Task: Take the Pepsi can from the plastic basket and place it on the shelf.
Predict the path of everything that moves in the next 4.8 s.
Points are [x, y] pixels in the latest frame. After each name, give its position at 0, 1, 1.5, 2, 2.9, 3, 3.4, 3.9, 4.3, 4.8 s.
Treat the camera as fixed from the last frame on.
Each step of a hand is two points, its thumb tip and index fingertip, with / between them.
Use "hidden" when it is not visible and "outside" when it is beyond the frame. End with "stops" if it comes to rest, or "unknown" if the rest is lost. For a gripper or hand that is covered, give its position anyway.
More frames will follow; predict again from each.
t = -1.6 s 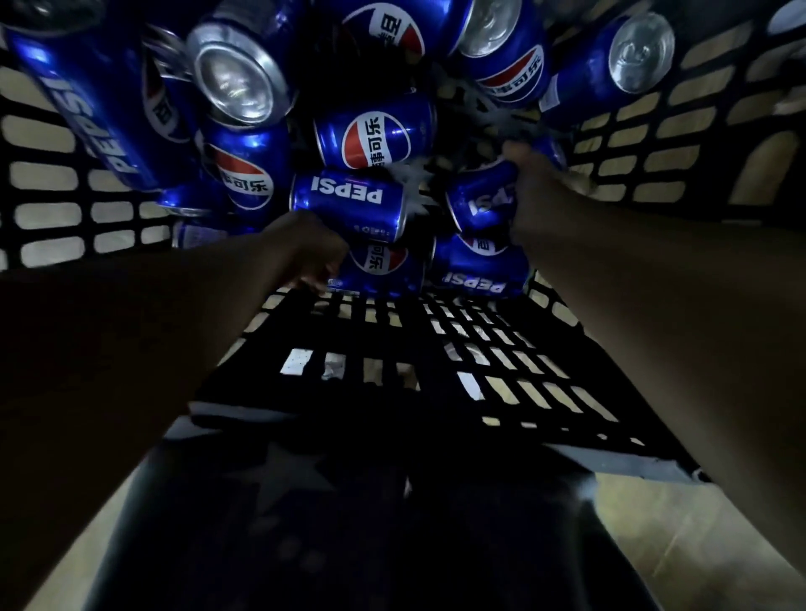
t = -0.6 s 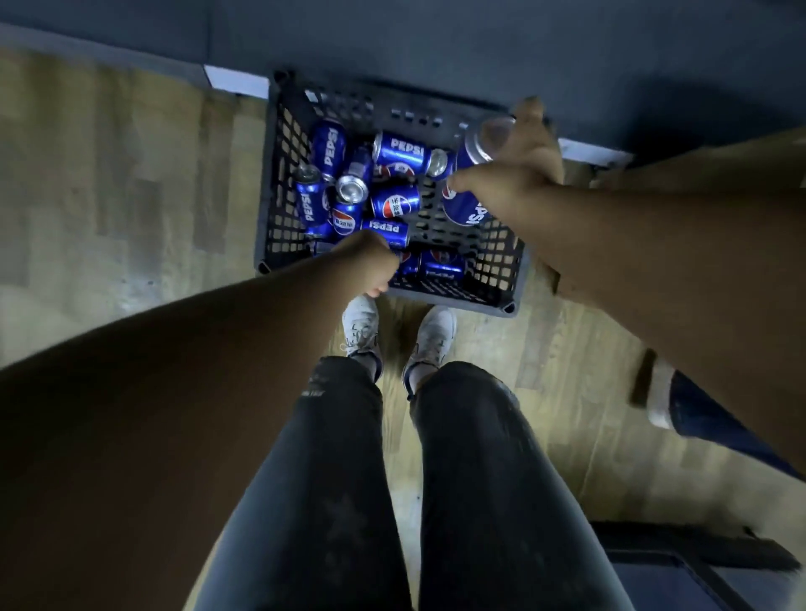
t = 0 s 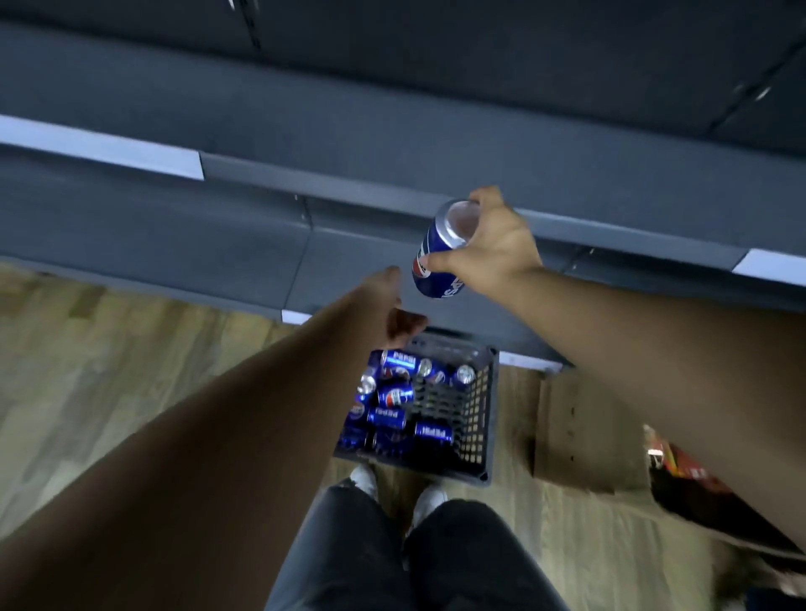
blue Pepsi can: [446, 247] outside outside outside outside outside outside outside outside outside
left hand: [400, 274]/[409, 307] outside outside outside unknown
right hand: [419, 256]/[464, 198] outside outside unknown

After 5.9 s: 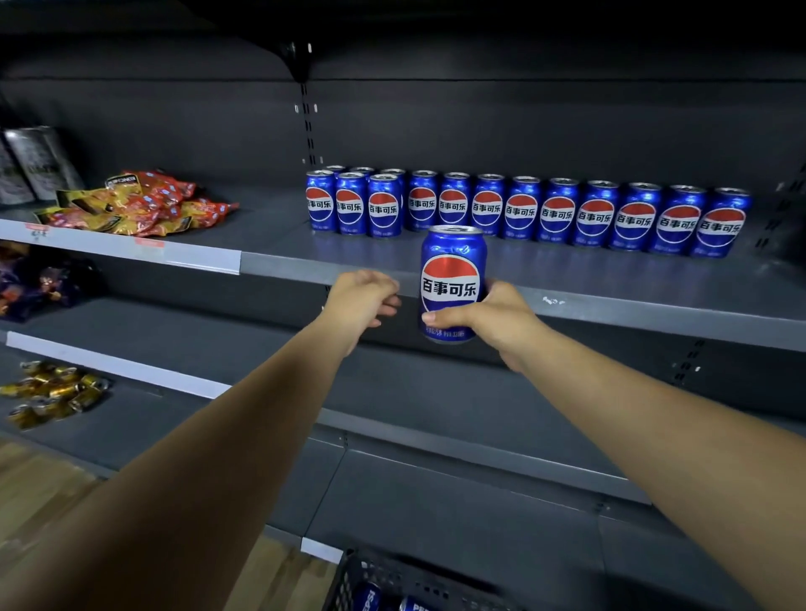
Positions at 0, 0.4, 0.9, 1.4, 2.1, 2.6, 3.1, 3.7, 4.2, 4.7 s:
blue Pepsi can: [452, 282] [427, 230] [411, 236] [437, 230] [434, 217] [433, 216] [430, 214] [421, 216] [421, 216] hidden
left hand: [394, 281]/[400, 284] [370, 239]/[377, 240] [373, 238]/[373, 241] [396, 237]/[397, 241] [397, 233]/[396, 242] [397, 234]/[396, 242] [397, 234]/[396, 237] [399, 269]/[395, 250] [399, 360]/[396, 348] [394, 474]/[397, 467]
right hand: [420, 320]/[436, 289] [381, 249]/[407, 229] [375, 254]/[390, 229] [400, 244]/[427, 234] [416, 236]/[431, 252] [410, 239]/[419, 239] [406, 243]/[414, 239] [416, 267]/[418, 254] [410, 362]/[412, 363] [410, 475]/[411, 469]

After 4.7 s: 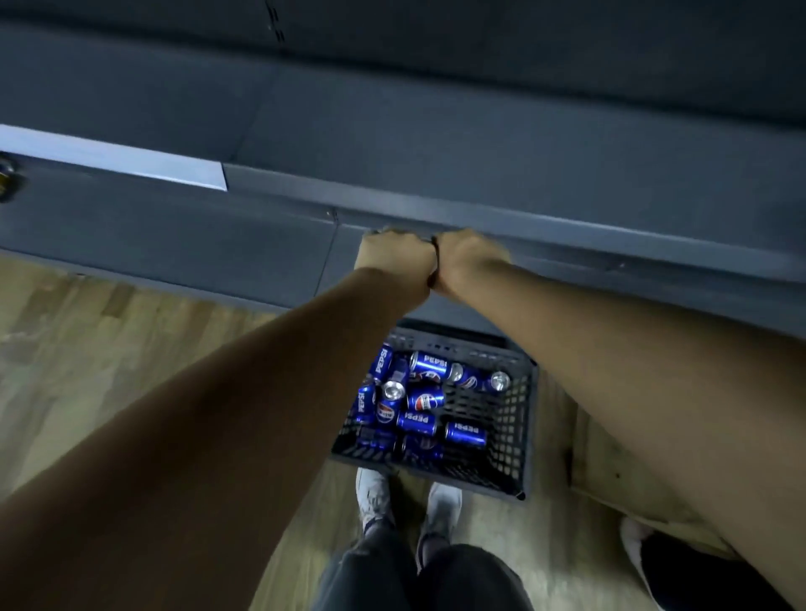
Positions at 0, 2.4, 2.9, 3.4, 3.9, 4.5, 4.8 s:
blue Pepsi can: [417, 422] [421, 420] [423, 396] [429, 346] [407, 244] hidden hidden
left hand: [416, 264]/[418, 253] [395, 432]/[393, 437] unknown
right hand: [439, 263]/[438, 254] [422, 429]/[431, 413] unknown

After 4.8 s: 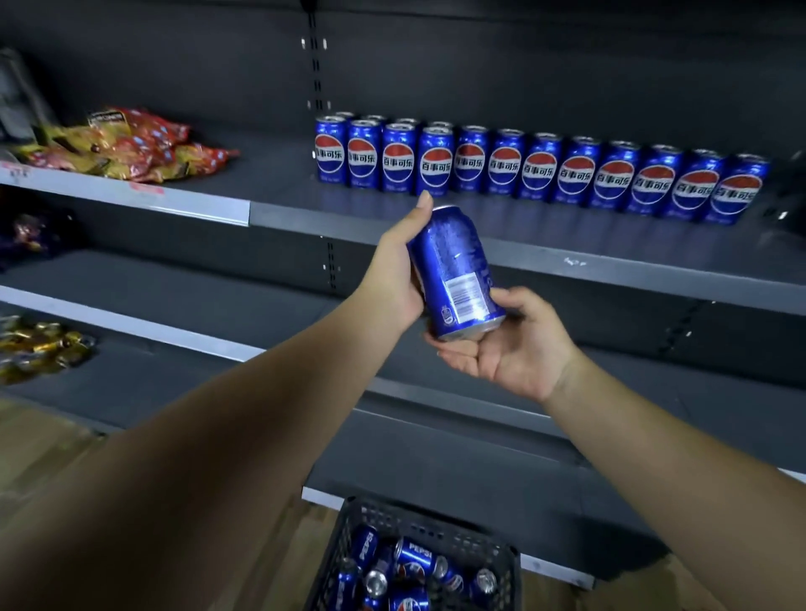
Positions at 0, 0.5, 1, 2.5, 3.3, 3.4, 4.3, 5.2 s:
blue Pepsi can: [452, 272] [444, 264] [426, 270] [423, 252] [439, 226] [448, 208] [465, 181] [472, 171]
left hand: [439, 201]/[457, 228] [445, 180]/[468, 211] [451, 211]/[429, 233] [445, 204]/[422, 217] [420, 166]/[432, 188] [409, 193]/[419, 197] [442, 203]/[451, 205] [446, 187]/[433, 205]
right hand: [484, 305]/[433, 300] [458, 310]/[405, 298] [399, 304]/[427, 289] [387, 301]/[424, 271] [405, 273]/[434, 239] [415, 256]/[447, 225] [447, 213]/[472, 199] [456, 197]/[483, 199]

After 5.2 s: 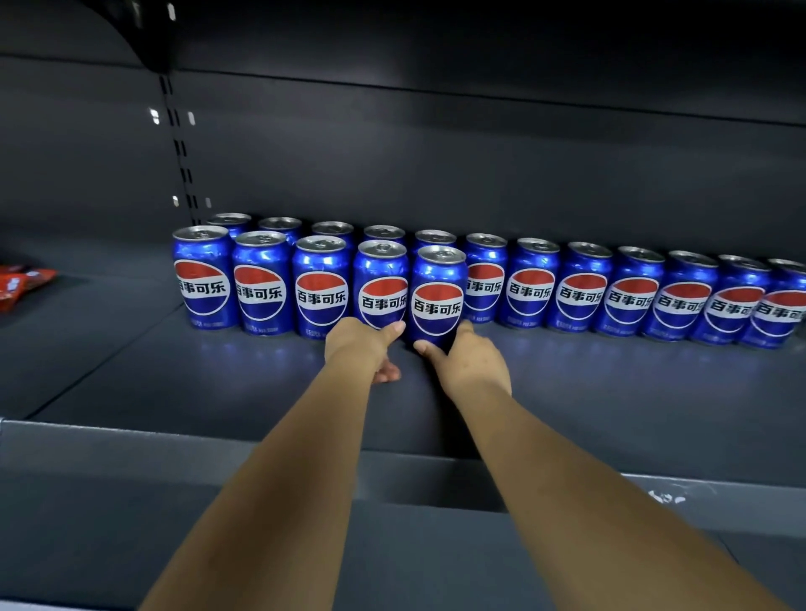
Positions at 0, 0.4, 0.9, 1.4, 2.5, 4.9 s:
left hand: [401, 323]/[385, 356] [397, 322]/[384, 352] [395, 322]/[384, 355] [390, 351]/[381, 371] outside unknown
right hand: [418, 338]/[456, 331] [417, 334]/[450, 332] [415, 335]/[452, 334] [459, 362]/[474, 340] outside outside

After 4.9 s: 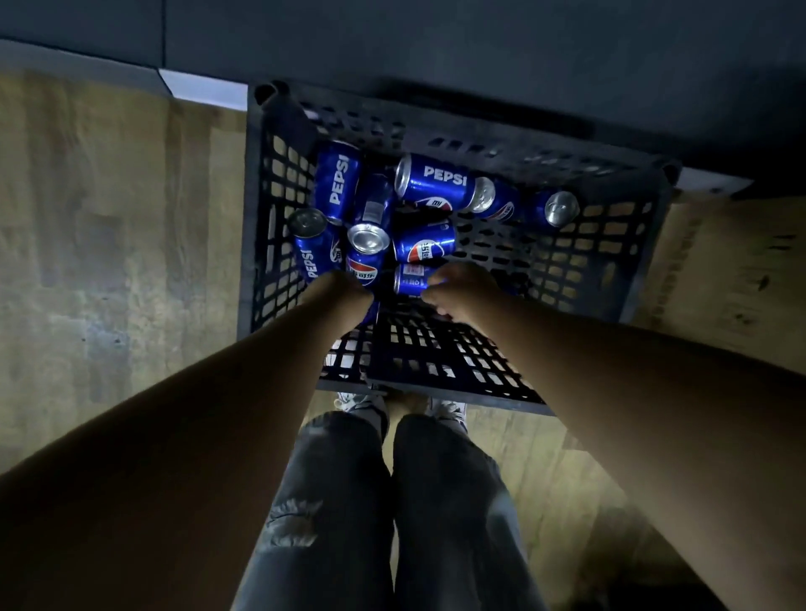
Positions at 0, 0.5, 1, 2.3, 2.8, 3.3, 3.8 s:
blue Pepsi can: [424, 243] [424, 243] [421, 238] [420, 280] [475, 314] hidden hidden
right hand: [424, 292]/[425, 291] [432, 239]/[435, 248] [439, 203]/[445, 223] [410, 266]/[427, 262] [470, 288]/[500, 277] unknown

